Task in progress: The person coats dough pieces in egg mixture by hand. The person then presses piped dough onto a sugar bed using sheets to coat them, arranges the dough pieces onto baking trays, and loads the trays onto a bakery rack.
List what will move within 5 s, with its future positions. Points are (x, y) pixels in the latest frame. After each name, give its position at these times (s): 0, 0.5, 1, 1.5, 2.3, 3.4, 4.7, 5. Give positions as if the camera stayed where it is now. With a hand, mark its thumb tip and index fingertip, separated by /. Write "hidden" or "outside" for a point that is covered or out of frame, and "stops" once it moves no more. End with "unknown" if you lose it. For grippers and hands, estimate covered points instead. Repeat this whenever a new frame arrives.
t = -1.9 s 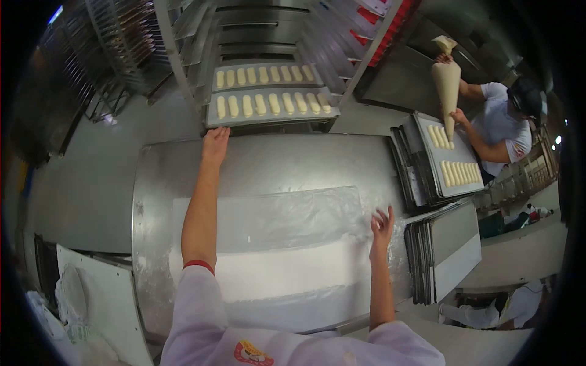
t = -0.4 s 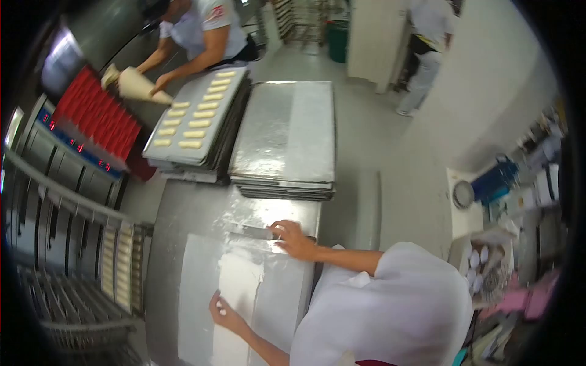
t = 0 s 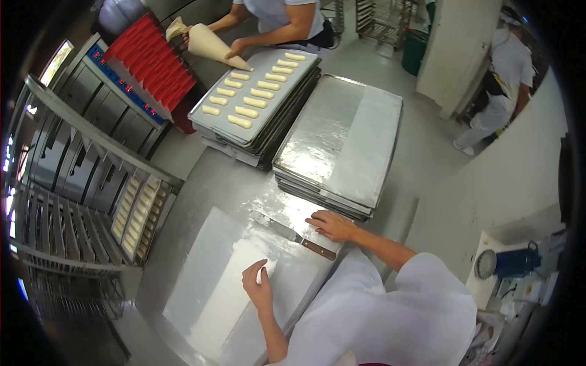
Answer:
left hand: (265, 270)/(265, 263) (296, 257)/(297, 248) (293, 268)/(294, 260) (290, 278)/(290, 270) (296, 280)/(296, 273) (289, 269)/(289, 260) (258, 141)/(255, 138) (257, 138)/(254, 137)
right hand: (318, 231)/(308, 220) (319, 228)/(310, 214) (318, 230)/(309, 217) (317, 231)/(309, 217) (317, 230)/(311, 215) (317, 227)/(311, 213) (318, 227)/(309, 210) (325, 194)/(318, 180)

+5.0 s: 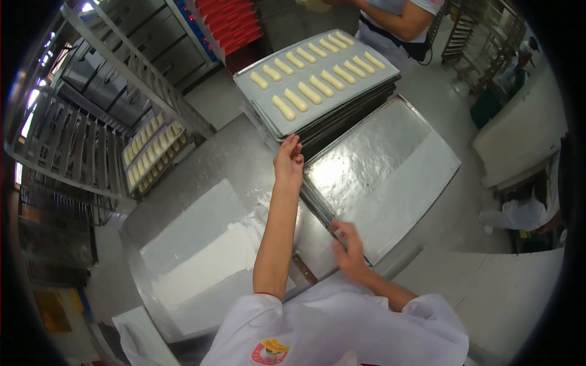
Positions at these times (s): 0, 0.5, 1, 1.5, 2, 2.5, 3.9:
metal baking tray: (317, 79) (317, 74) (316, 69) (261, 94) (152, 219) (165, 215) (179, 210)
parchment sheet with piped dough: (302, 58) (304, 57) (304, 53) (273, 54) (165, 185) (169, 193) (188, 187)
parchment sheet with piped dough: (331, 82) (330, 78) (330, 74) (287, 102) (164, 222) (174, 225) (180, 225)
left hand: (295, 139)/(292, 135) (288, 121)/(291, 127) (279, 135)/(276, 132) (221, 200)/(225, 190) (137, 266)/(142, 270) (148, 262)/(151, 264) (136, 211)/(136, 213)
right hand: (334, 241)/(335, 223) (350, 81)/(340, 82) (344, 71)/(334, 70) (276, 123)/(276, 114) (155, 237)/(157, 230) (163, 239)/(167, 238) (190, 154)/(190, 153)

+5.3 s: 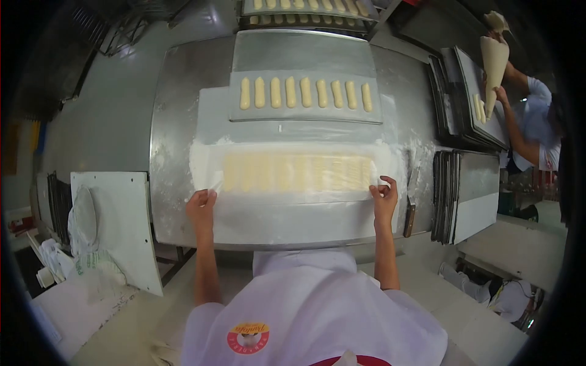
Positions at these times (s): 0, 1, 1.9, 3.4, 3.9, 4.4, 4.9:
parchment sheet with piped dough: (297, 173) (294, 175) (291, 173) (299, 141) (303, 49) stops
left hand: (214, 192)/(208, 192) (206, 179)/(204, 179) (210, 171)/(205, 173) (186, 121)/(179, 122) (233, 59)/(231, 55) (236, 74)/(234, 71) (216, 97)/(213, 94)
right hand: (374, 185)/(380, 180) (382, 166)/(382, 167) (373, 164)/(374, 165) (413, 124)/(414, 125) (374, 69)/(373, 66) (379, 79)/(379, 78) (402, 98)/(404, 99)

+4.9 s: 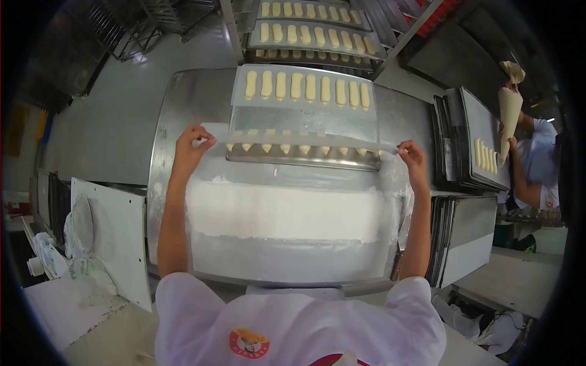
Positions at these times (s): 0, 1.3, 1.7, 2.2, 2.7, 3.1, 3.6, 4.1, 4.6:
parchment sheet with piped dough: (300, 144) (289, 217) (289, 217) (290, 215) (288, 216) (288, 215) (286, 220) (292, 172) (302, 140)
left hand: (213, 139)/(211, 136) (210, 223)/(207, 225) (209, 208)/(205, 209) (212, 209)/(207, 210) (208, 210)/(204, 209) (210, 208)/(206, 207) (203, 211)/(198, 208) (195, 155)/(191, 151) (226, 158)/(222, 150)
right hand: (400, 151)/(401, 151) (366, 231)/(368, 228) (370, 209)/(371, 211) (370, 211)/(371, 214) (369, 214)/(370, 216) (370, 214)/(371, 216) (373, 224)/(376, 224) (405, 177)/(408, 177) (380, 168)/(382, 161)

